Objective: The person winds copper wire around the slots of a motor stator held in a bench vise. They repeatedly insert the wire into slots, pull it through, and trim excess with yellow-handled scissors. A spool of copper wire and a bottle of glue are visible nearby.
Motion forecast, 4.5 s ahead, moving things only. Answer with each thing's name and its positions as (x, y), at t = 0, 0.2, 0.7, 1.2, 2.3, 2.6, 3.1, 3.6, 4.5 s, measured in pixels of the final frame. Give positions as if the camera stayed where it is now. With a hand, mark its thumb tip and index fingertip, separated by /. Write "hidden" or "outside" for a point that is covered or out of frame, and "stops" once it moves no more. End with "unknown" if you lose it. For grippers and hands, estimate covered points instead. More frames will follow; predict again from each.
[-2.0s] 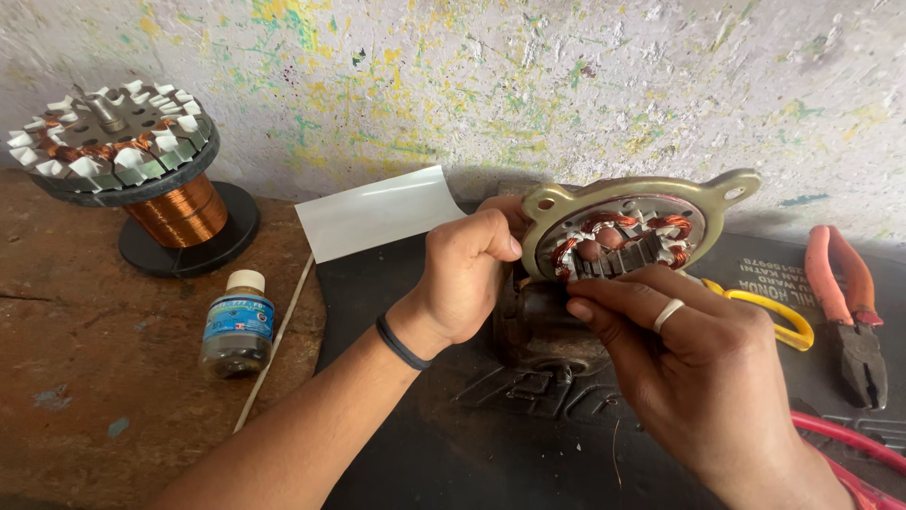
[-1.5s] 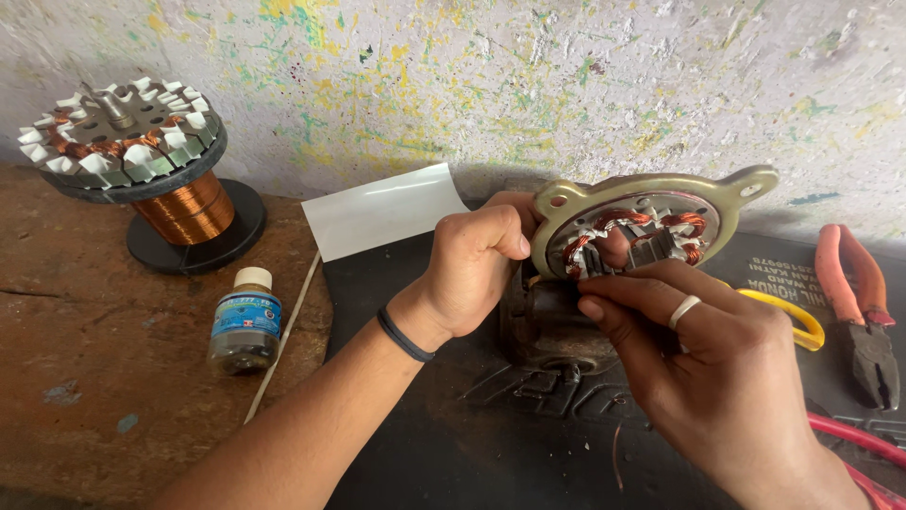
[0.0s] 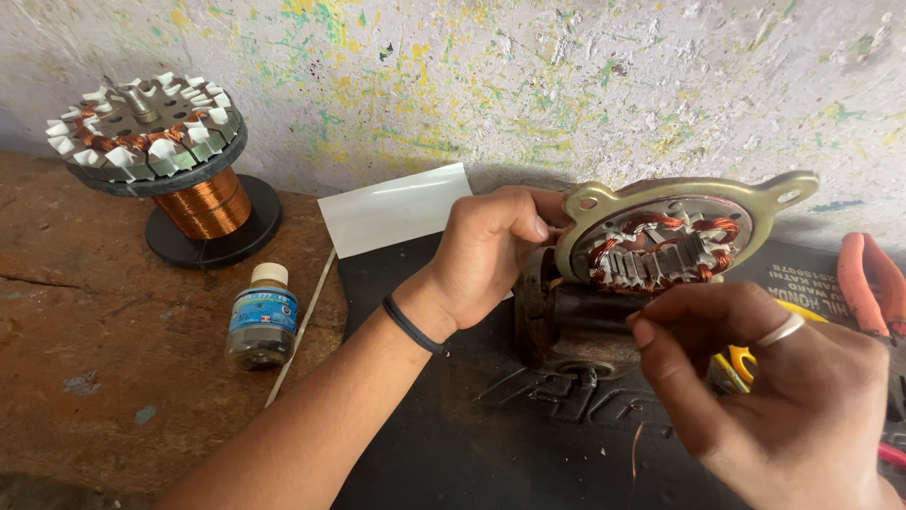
thin copper wire strand: (636, 439) (633, 442) (618, 446) (645, 433) (621, 441) (623, 418) (613, 424) (609, 417) (604, 418)
left hand: (534, 219)/(587, 219) (538, 225)/(582, 223) (550, 270)/(594, 256) (575, 292)/(604, 244) (651, 306)/(663, 245) (661, 288)/(666, 240) (658, 293)/(666, 248) (649, 292)/(655, 241) (650, 295)/(663, 239)
right hand: (655, 338)/(663, 319) (659, 332)/(655, 311) (654, 356)/(639, 328) (712, 299)/(742, 207) (686, 294)/(671, 234) (690, 299)/(673, 237) (718, 295)/(674, 235) (714, 291)/(680, 234) (676, 292)/(665, 242)

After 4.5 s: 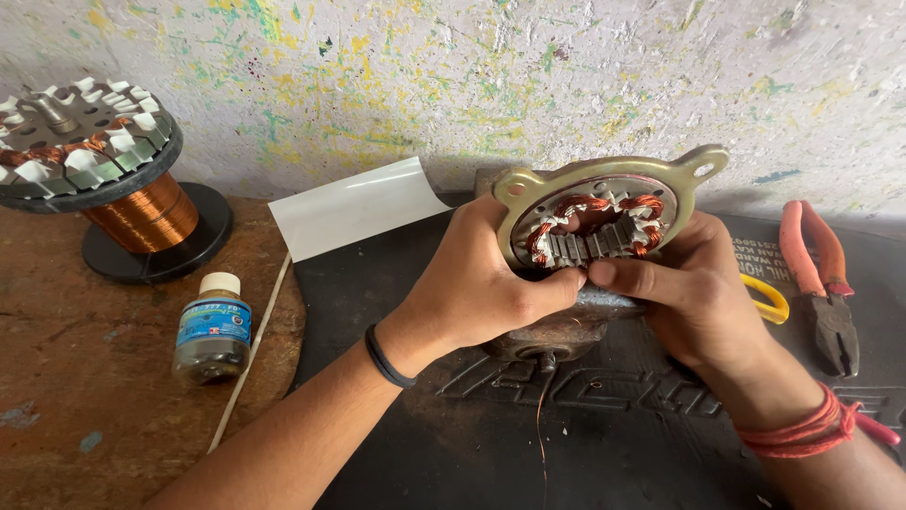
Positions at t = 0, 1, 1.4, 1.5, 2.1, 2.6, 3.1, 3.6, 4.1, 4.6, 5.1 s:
thin copper wire strand: (541, 401) (542, 385) (528, 390) (529, 392) (549, 371) (560, 360) (507, 368) (540, 373) (538, 374) (559, 421) (576, 460)
left hand: (572, 277)/(584, 221) (567, 276)/(573, 226) (562, 280)/(578, 226) (567, 278)/(582, 221) (564, 273)/(579, 227) (574, 265)/(587, 214) (555, 270)/(580, 223) (582, 272)/(586, 222) (583, 273)/(593, 222) (578, 267)/(583, 216) (577, 268)/(577, 237)
right hand: (604, 271)/(592, 223) (593, 278)/(578, 229) (593, 277)/(583, 231) (591, 278)/(581, 235) (673, 247)/(712, 219) (595, 268)/(617, 175) (594, 274)/(598, 201) (731, 224)/(763, 183) (569, 326)/(599, 313) (571, 371)/(577, 359) (541, 420)/(548, 415)

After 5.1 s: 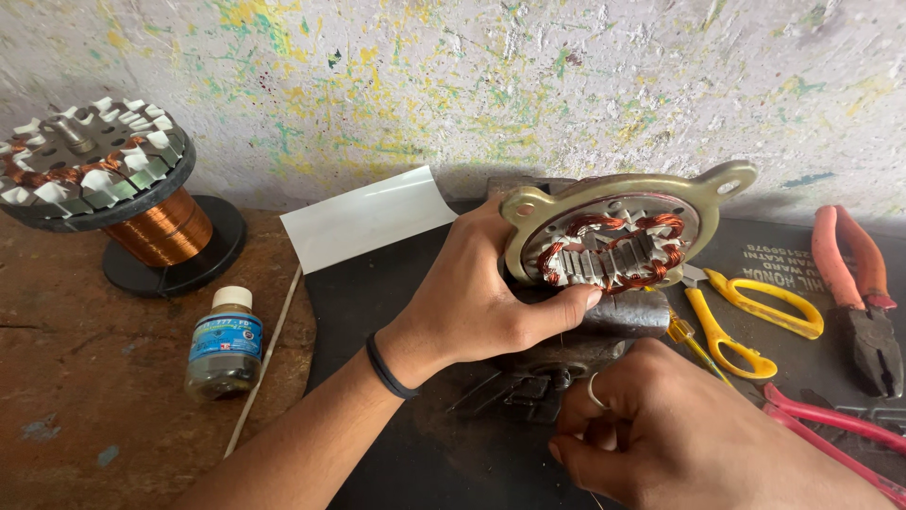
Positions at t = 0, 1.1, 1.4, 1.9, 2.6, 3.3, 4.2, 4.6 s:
motor stator with brass-colored flange: (612, 237) (616, 239) (618, 241) (620, 237) (622, 239) (628, 247) stops
thin copper wire strand: (592, 493) (516, 401) (516, 416) (523, 415) (523, 413) (522, 425) (607, 343) (630, 333)
left hand: (590, 297)/(590, 263) (582, 298)/(604, 241) (585, 302)/(602, 248) (591, 296)/(592, 229) (588, 296)/(607, 245) (593, 302)/(594, 259) stops
right hand: (554, 453)/(561, 447) (611, 300)/(621, 226) (615, 302)/(623, 215) (615, 305)/(606, 204) (617, 304)/(611, 259) outside (635, 382)/(632, 336) (634, 359)/(645, 344)

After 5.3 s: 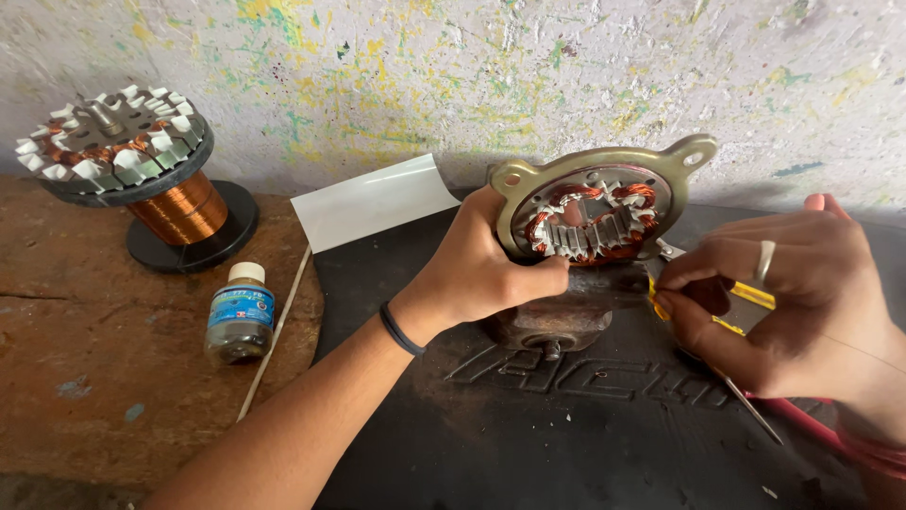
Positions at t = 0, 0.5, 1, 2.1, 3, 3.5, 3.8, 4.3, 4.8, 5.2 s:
thin copper wire strand: (651, 290) (628, 260) (629, 243) (603, 270) (631, 253) (603, 249) (646, 261) (585, 271) (633, 301) (705, 369)
right hand: (679, 298)/(677, 287) (649, 260)/(657, 245) (650, 244)/(657, 231) (624, 272)/(626, 264) (654, 266)/(662, 259) (638, 252)/(650, 260) (691, 272)/(689, 282) (605, 282)/(599, 252) (651, 300)/(659, 288) (776, 233)/(795, 226)

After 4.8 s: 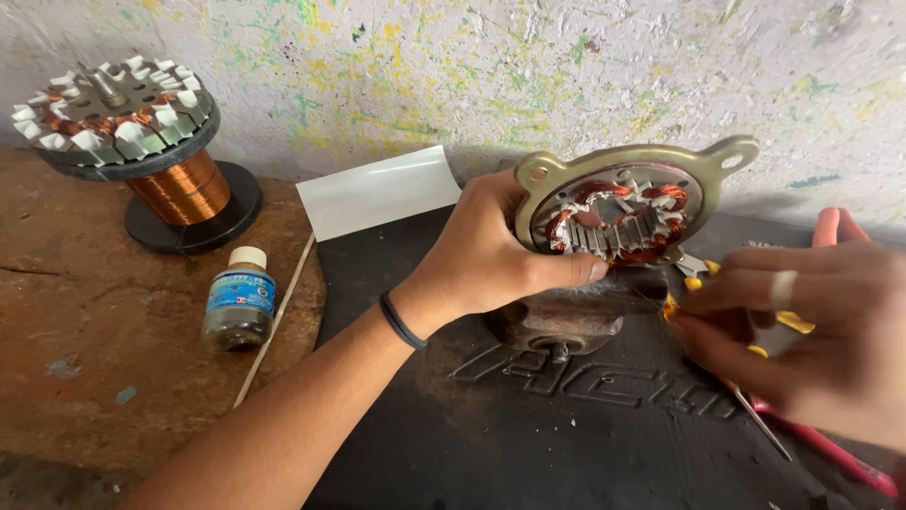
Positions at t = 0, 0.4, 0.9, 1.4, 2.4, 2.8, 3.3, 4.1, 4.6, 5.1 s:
thin copper wire strand: (662, 307) (741, 383) outside (621, 282) (622, 250) (606, 240) (705, 395) (639, 307) (701, 396) (702, 398)
left hand: (597, 274)/(592, 225) (600, 277)/(595, 235) (592, 282)/(587, 235) (598, 284)/(602, 207) (599, 269)/(613, 228) (593, 268)/(608, 216) (589, 272)/(606, 211) (584, 271)/(601, 215) stops
right hand: (682, 307)/(691, 295) (822, 243)/(843, 237) (785, 198)/(837, 197) (666, 300)/(637, 275) (651, 266)/(656, 232) (633, 263)/(628, 223) (705, 246)/(720, 206) (677, 285)/(674, 255) (646, 283)/(660, 160) (651, 260)/(660, 162)

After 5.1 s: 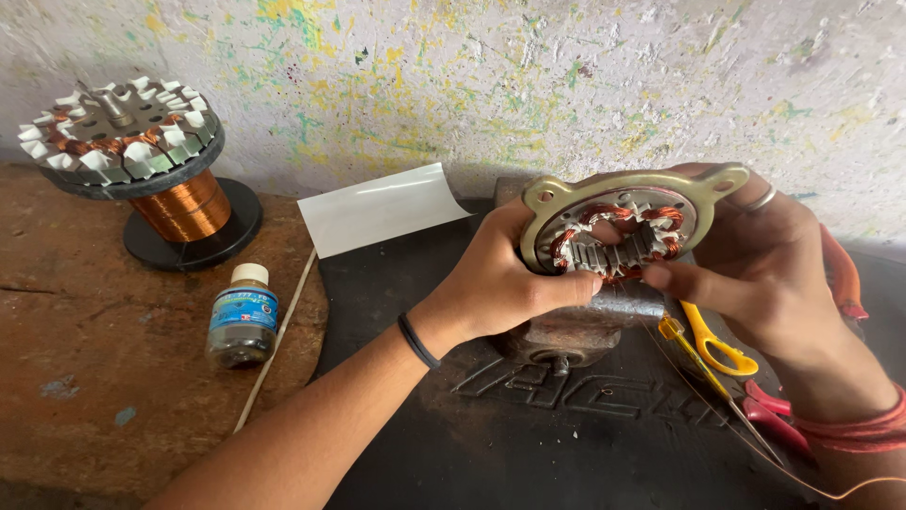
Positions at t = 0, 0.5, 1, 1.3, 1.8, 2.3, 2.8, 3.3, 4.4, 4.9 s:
thin copper wire strand: (708, 408) (730, 428) (734, 431) (733, 429) (725, 417) (758, 443) (710, 406) (717, 414) (611, 251) (739, 439)
right hand: (655, 278)/(662, 189) (658, 281)/(658, 198) (655, 290)/(665, 206) (641, 289)/(636, 209) (783, 239)/(778, 253) (632, 305)/(633, 274) (650, 326)/(660, 317) (642, 313)/(657, 290) (632, 253)/(654, 236) (745, 299)/(698, 320)

